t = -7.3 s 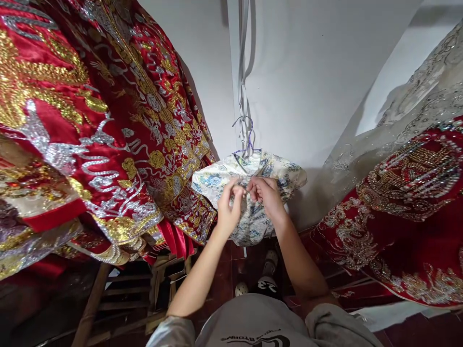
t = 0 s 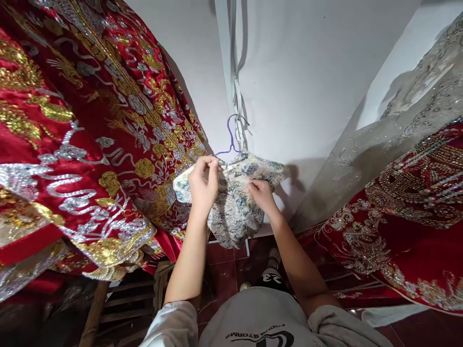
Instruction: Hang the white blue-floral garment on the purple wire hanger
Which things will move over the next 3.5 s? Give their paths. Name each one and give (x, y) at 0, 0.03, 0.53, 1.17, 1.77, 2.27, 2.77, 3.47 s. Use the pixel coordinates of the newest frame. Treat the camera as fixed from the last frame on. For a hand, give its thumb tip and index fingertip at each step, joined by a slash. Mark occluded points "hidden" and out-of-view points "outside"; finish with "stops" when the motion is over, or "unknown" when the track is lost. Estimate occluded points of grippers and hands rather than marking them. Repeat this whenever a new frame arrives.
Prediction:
white blue-floral garment: (233, 198) (232, 197) (240, 200) (243, 204) (232, 194) (254, 203) (248, 221) (241, 236)
left hand: (220, 163)/(223, 166) (219, 162)/(221, 165) (236, 172)/(236, 175) (241, 173)/(241, 177) (180, 161)/(184, 165) (214, 207)/(214, 209) (266, 226)/(271, 227) (231, 234)/(222, 241)
right hand: (245, 183)/(246, 193) (245, 183)/(247, 194) (239, 175)/(242, 182) (244, 176)/(246, 182) (241, 198)/(253, 205) (252, 211)/(259, 220) unknown

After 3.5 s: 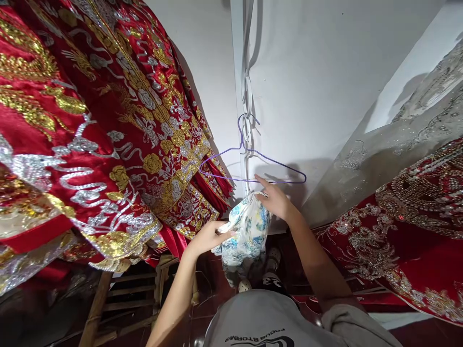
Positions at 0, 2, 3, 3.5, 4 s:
white blue-floral garment: (245, 235) (258, 197) (250, 209) (249, 202) (237, 197)
purple wire hanger: (247, 160) (231, 142) (278, 146) (250, 156) (253, 155)
left hand: (235, 232)/(226, 239) (220, 155)/(218, 156) (190, 163)/(219, 160) (221, 200)/(214, 191) (213, 208)/(205, 204)
right hand: (255, 195)/(250, 181) (297, 156)/(290, 160) (299, 152)/(302, 161) (272, 183)/(274, 174) (250, 211)/(252, 221)

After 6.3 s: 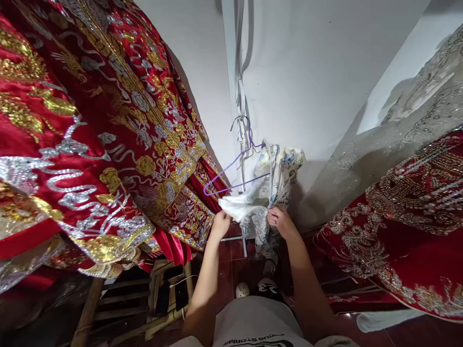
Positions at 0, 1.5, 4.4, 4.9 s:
white blue-floral garment: (263, 193) (245, 213) (230, 214) (235, 204)
purple wire hanger: (247, 160) (247, 160) hidden (237, 157)
left hand: (232, 214)/(232, 215) (210, 201)/(210, 198) unknown

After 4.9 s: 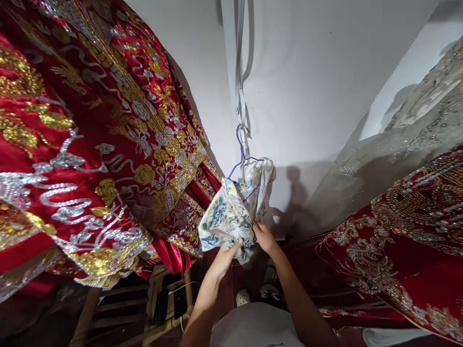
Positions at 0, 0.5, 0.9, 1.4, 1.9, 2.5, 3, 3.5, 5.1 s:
white blue-floral garment: (236, 212) (242, 201) (244, 211) (244, 219) (243, 200) (255, 247) (241, 260) (262, 234) (249, 209)
purple wire hanger: (244, 166) (244, 166) (244, 166) (244, 166) (244, 166) (244, 166) (244, 166) (244, 166) (239, 157)
right hand: (249, 221)/(253, 234) (239, 237)/(242, 249) (247, 178)/(249, 189) (241, 180)/(239, 192) (244, 218)/(245, 229) (253, 216)/(250, 234) (244, 227)/(242, 230) (262, 173)/(258, 178) (288, 164)/(291, 174)

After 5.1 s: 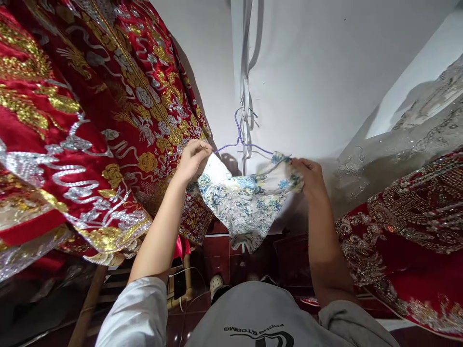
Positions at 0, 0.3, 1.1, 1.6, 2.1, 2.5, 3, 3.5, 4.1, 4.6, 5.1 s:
white blue-floral garment: (247, 200) (239, 208) (265, 272) (259, 211) (243, 196) (243, 200) (242, 200) (246, 189) (243, 191) (244, 198) (256, 197)
purple wire hanger: (241, 148) (204, 164) (294, 242) (271, 162) (246, 153) (251, 162) stops
right hand: (289, 158)/(292, 168) (272, 177)/(259, 186) (280, 186)/(282, 188) (315, 162)/(312, 176) (300, 176)/(295, 182) (257, 201)/(256, 209) (247, 220)/(250, 229) (246, 215)/(250, 224) (249, 163)/(250, 174) (247, 181)/(251, 189) (251, 217)/(255, 224)

